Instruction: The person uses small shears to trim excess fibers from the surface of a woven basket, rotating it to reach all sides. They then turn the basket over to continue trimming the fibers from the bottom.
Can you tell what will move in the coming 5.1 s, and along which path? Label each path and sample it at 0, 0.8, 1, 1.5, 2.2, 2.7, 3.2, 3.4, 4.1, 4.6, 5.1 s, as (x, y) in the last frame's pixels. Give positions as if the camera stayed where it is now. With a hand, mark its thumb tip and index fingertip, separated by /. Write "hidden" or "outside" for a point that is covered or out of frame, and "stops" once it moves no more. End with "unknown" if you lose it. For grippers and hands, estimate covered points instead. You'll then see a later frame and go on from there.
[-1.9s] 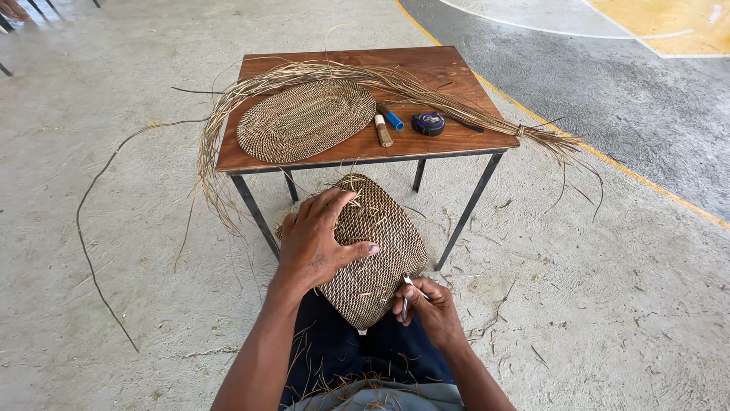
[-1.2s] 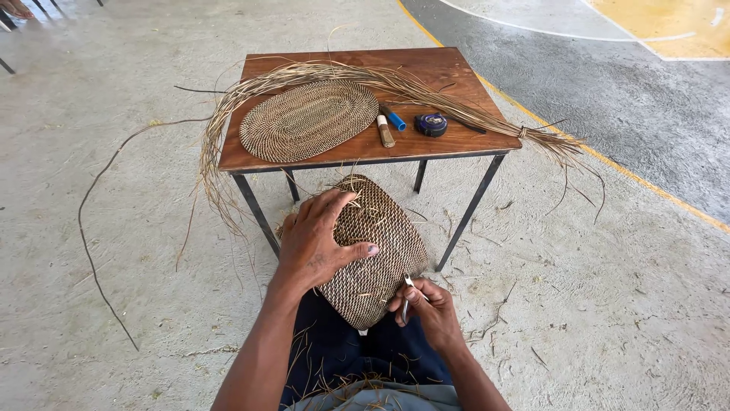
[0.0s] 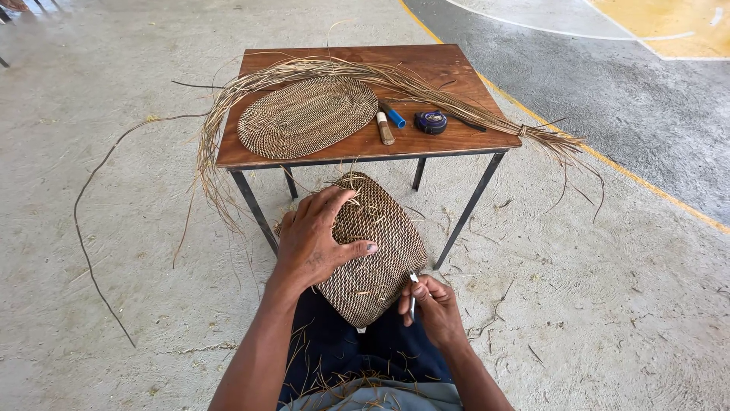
small metal shears: (413, 291) (392, 308) (380, 321) (373, 314) (376, 308) (371, 313) (375, 311) (376, 313) (374, 311) (380, 308) (377, 293)
left hand: (376, 256)/(353, 193) (381, 247)/(353, 187) (381, 243)/(353, 185) (383, 245)/(354, 187) (365, 275)/(335, 221) (365, 278)/(337, 221) (374, 285)/(340, 220) (371, 283)/(338, 219) (370, 284)/(338, 219) (369, 272)/(337, 223) (359, 261)/(337, 233)
right hand: (416, 283)/(406, 294) (392, 302)/(384, 313) (377, 316)/(370, 326) (370, 309)/(363, 323) (382, 294)/(373, 316) (373, 297)/(363, 318) (381, 297)/(370, 322) (378, 306)/(366, 319) (379, 296)/(366, 318) (382, 296)/(371, 317) (376, 283)/(368, 299)

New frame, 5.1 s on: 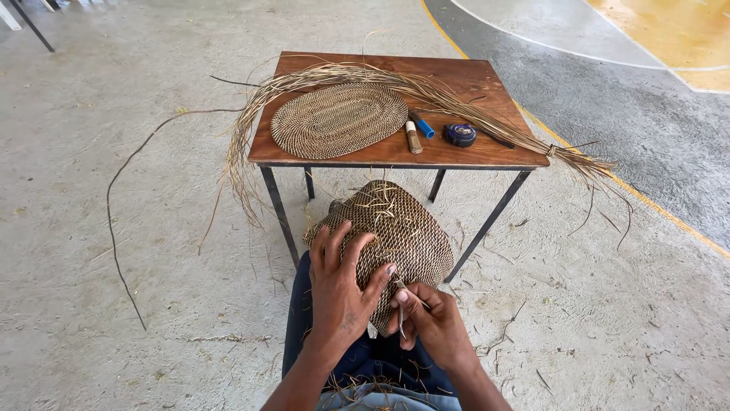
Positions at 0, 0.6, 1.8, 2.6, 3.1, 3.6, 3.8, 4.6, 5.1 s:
small metal shears: (404, 300) (403, 303) (412, 306) (412, 312) stops
left hand: (390, 267)/(370, 237) (394, 269)/(372, 240) (397, 275)/(375, 243) (392, 265)/(366, 236) (400, 276)/(364, 233) (397, 271)/(364, 234) (407, 284)/(364, 235) (400, 254)/(363, 217) (403, 271)/(364, 220)
right hand: (404, 291)/(393, 306) (405, 285)/(394, 307) (418, 290)/(406, 312) (410, 306)/(401, 316) (406, 302)/(399, 315) (411, 294)/(400, 314) (413, 293)/(403, 319) (405, 302)/(396, 312) (411, 292)/(402, 315)

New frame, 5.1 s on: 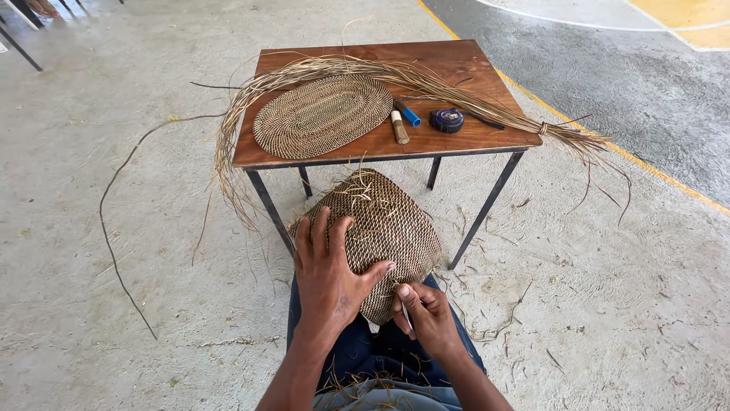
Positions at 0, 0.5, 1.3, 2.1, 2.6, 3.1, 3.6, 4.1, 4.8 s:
woven basket: (370, 241) (366, 238) (365, 241) (364, 237) (365, 235) (366, 238) (364, 239) (373, 256) (366, 250)
left hand: (391, 267)/(347, 219) (382, 257)/(339, 213) (385, 261)/(341, 215) (380, 255)/(338, 211) (379, 250)/(338, 206) (380, 252)/(338, 207) (376, 255)/(335, 212) (381, 258)/(338, 207) (377, 247)/(350, 208)

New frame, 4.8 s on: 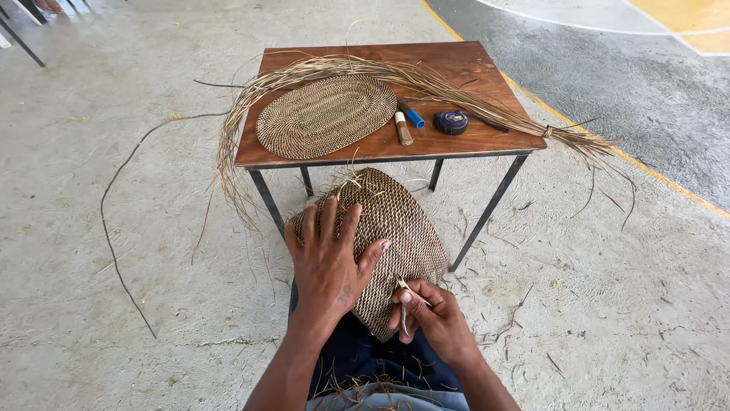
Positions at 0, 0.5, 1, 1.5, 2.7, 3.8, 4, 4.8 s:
small metal shears: (406, 299) (405, 301) (408, 302) (413, 312) (407, 309) (404, 313) (398, 315) (396, 315)
left hand: (383, 246)/(356, 206) (391, 255)/(359, 210) (402, 279)/(363, 212) (401, 273)/(361, 211) (392, 265)/(362, 216) (386, 256)/(363, 216) stops
right hand: (405, 291)/(395, 302) (404, 295)/(395, 305) (411, 285)/(400, 310) (412, 304)/(402, 315) (409, 290)/(398, 313) (409, 299)/(398, 319) (402, 298)/(390, 320) (397, 305)/(387, 322)

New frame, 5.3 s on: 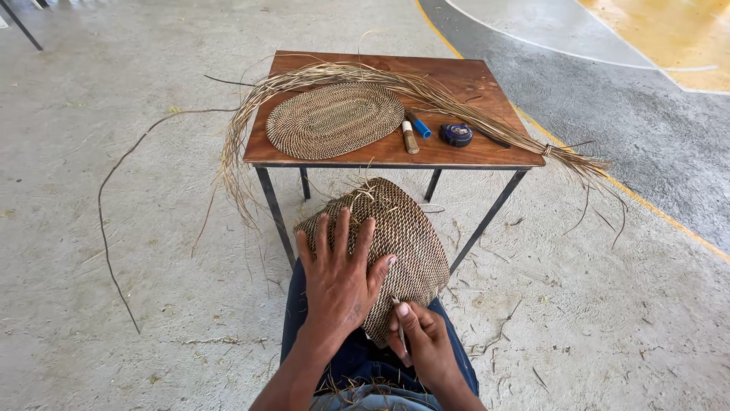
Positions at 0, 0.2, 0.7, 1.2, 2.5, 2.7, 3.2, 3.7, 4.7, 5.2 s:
small metal shears: (400, 320) (403, 320) (402, 319) (402, 319) (402, 315) (400, 315) (402, 315) (400, 316) (406, 322) (416, 319)
left hand: (389, 259)/(369, 220) (391, 260)/(371, 221) (392, 262)/(370, 221) (394, 266)/(373, 225) (393, 267)/(374, 227) (394, 267)/(374, 228) (397, 267)/(376, 227) (402, 279)/(374, 228) (397, 272)/(375, 229) (398, 274)/(374, 228)
right hand: (403, 306)/(393, 330) (410, 305)/(397, 328) (410, 304)/(399, 331) (399, 312)/(391, 323) (401, 305)/(391, 316) (400, 305)/(388, 319) (406, 299)/(392, 321) (404, 298)/(392, 324) (399, 316)/(394, 327) (418, 304)/(407, 324)

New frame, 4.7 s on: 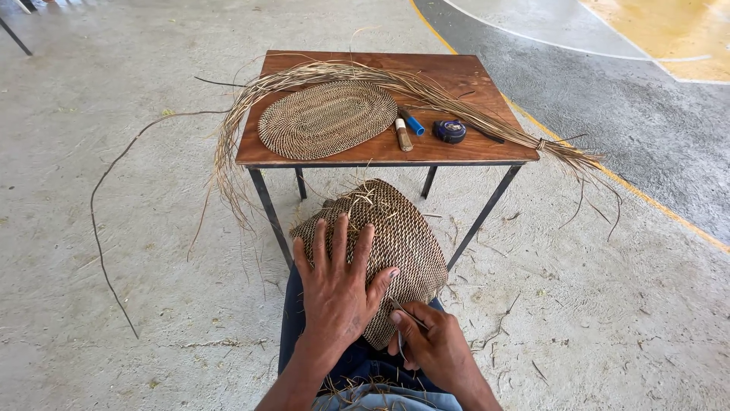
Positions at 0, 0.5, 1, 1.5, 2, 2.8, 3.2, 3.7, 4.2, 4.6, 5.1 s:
woven basket: (372, 259) (372, 259) (372, 259) (371, 259) (371, 262) (373, 264) (371, 261) (371, 265) (365, 275) (381, 258) (381, 257)
small metal shears: (403, 320) (413, 316) (406, 320) (408, 318) (410, 326) (415, 322) (415, 298) (454, 251) (456, 263) (449, 289) (455, 282)
left hand: (392, 270)/(369, 228) (393, 272)/(368, 227) (391, 271)/(367, 228) (381, 264)/(366, 226) (384, 270)/(369, 232) (383, 273)/(370, 235) (374, 270)/(368, 232) (356, 262)/(347, 226) (273, 243)/(305, 230) (308, 195)/(334, 193) (307, 210)/(328, 199)
right hand: (396, 314)/(391, 325) (414, 302)/(404, 321) (401, 315)/(394, 322) (403, 314)/(396, 318) (412, 310)/(400, 327) (421, 310)/(405, 328) (413, 292)/(404, 300) (449, 248)/(435, 251) (456, 256)/(444, 269) (454, 286)/(438, 287) (461, 277)/(444, 279)

